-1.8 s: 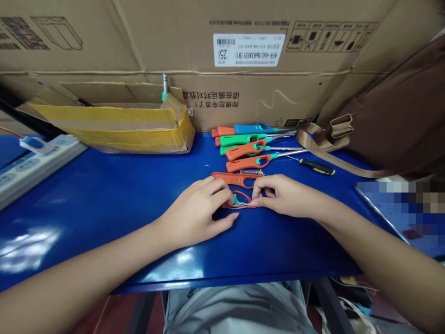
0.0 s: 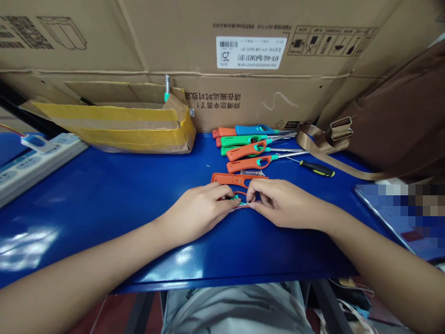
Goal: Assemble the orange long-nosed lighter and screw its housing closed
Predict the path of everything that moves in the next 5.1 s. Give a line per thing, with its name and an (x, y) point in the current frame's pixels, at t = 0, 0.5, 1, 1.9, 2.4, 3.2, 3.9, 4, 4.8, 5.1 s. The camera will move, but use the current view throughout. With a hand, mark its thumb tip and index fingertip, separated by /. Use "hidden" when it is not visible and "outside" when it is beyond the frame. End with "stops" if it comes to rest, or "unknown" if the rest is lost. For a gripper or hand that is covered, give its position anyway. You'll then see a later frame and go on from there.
right hand: (253, 204)/(251, 205) (252, 207)/(253, 210) (247, 204)/(254, 207) (249, 195)/(251, 196) (254, 203)/(255, 199) (251, 203)/(248, 204) (249, 202)/(250, 207) (249, 203)/(251, 208) (250, 204)/(253, 211) (250, 211)/(244, 209)

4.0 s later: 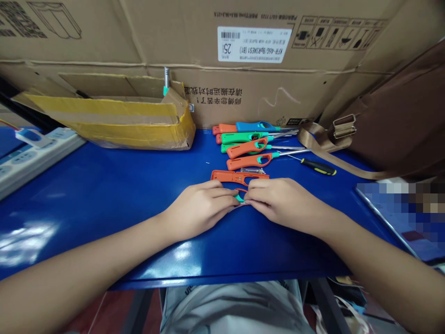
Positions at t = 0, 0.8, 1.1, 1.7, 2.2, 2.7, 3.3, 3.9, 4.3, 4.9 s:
small clear gas tank: (252, 170) (252, 170) (252, 170) (252, 170) (252, 171) (250, 161) (223, 187) (222, 188) (222, 192) (223, 193)
left hand: (235, 207)/(239, 205) (236, 206)/(240, 206) (235, 206)/(240, 200) (213, 171)/(216, 168) (245, 174)/(250, 172) (248, 165)/(248, 167) (228, 191)/(229, 192) (226, 193)/(229, 190) (227, 196)/(231, 193) (227, 197)/(230, 195)
right hand: (249, 201)/(251, 206) (249, 202)/(252, 209) (249, 210)/(244, 206) (247, 203)/(250, 205) (250, 197)/(251, 200) (252, 198)/(254, 200) (244, 195)/(246, 195) (243, 190)/(246, 191) stops

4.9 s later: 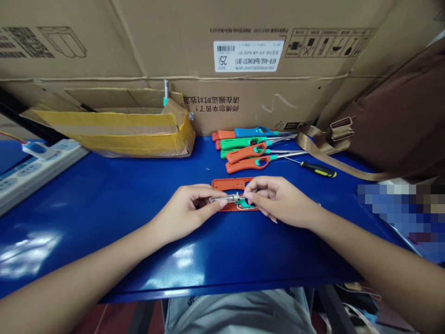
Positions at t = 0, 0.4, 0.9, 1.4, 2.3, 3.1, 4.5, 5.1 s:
right hand: (242, 198)/(246, 200) (244, 198)/(246, 201) (244, 198)/(245, 201) (243, 200)/(245, 203) (243, 198)/(246, 202) (248, 199)/(243, 206) (247, 205)/(242, 209) (247, 212)/(241, 200)

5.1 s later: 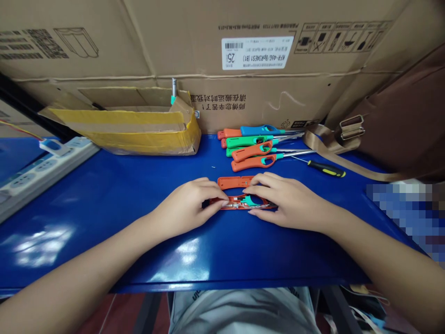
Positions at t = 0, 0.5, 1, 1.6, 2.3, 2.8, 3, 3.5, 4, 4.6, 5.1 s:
orange housing cover half: (241, 182) (241, 182) (241, 182) (241, 182) (244, 181) (244, 188) (244, 194) (244, 198) (244, 199) (244, 200) (241, 201)
left hand: (227, 203)/(232, 204) (228, 207)/(234, 204) (228, 205)/(235, 206) (229, 205)/(233, 202) (231, 205)/(238, 203) (229, 198)/(237, 177) (229, 202)/(238, 184) (230, 208)/(237, 191) (225, 208)/(234, 196) (225, 209)/(233, 199) (225, 209)/(228, 200)
right hand: (253, 210)/(246, 198) (258, 205)/(246, 199) (259, 204)/(248, 201) (258, 204)/(247, 198) (261, 184)/(261, 187) (257, 181)/(260, 183) (256, 188)/(250, 181) (256, 208)/(252, 197) (255, 208)/(250, 197) (256, 209)/(252, 198) (254, 208)/(248, 197)

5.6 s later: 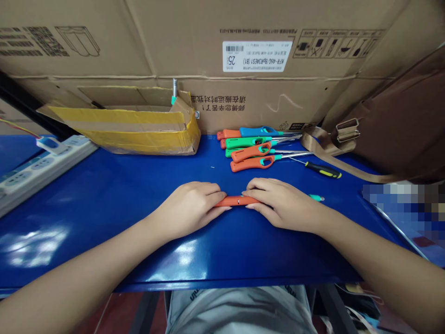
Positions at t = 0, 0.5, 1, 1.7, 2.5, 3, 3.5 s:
orange long-nosed lighter body: (241, 201) (241, 195) (243, 198) (240, 209) (241, 199) (214, 174) (236, 192)
orange housing cover half: (236, 199) (237, 193) (237, 197) (235, 209) (236, 198) (208, 173) (230, 191)
left hand: (230, 208)/(225, 204) (225, 202)/(218, 198) (233, 187)/(223, 210) (236, 221)/(237, 212) (231, 209)/(235, 199) (206, 182)/(197, 186) (218, 199)/(225, 191)
right hand: (249, 205)/(243, 203) (256, 198)/(257, 199) (248, 213)/(238, 189) (247, 216)/(243, 214) (253, 202)/(263, 205) (275, 175)/(276, 175) (260, 195)/(270, 205)

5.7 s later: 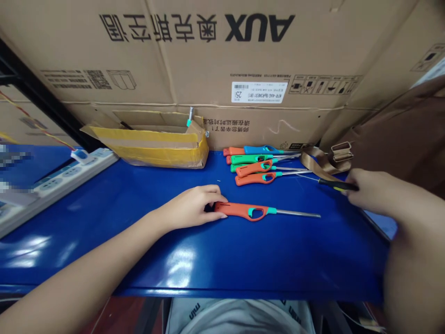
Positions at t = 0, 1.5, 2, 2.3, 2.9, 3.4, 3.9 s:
orange long-nosed lighter body: (249, 212) (264, 214) (270, 215) stops
orange housing cover half: (241, 210) (256, 213) (263, 215) stops
black and yellow screwdriver: (332, 184) (264, 179) (275, 179) (271, 181) (267, 186) (265, 188) (263, 189)
left hand: (224, 216)/(229, 206) (235, 224)/(242, 210) (238, 214)/(239, 204) (240, 212)/(242, 213) (238, 218)/(240, 220) (236, 219)/(237, 221) (236, 220)/(235, 222)
right hand: (334, 188)/(346, 186) (275, 173)/(276, 171) (294, 160)/(290, 169) (290, 164)/(285, 173) (284, 168)/(281, 175) (281, 170)/(278, 176) (278, 171)/(277, 179)

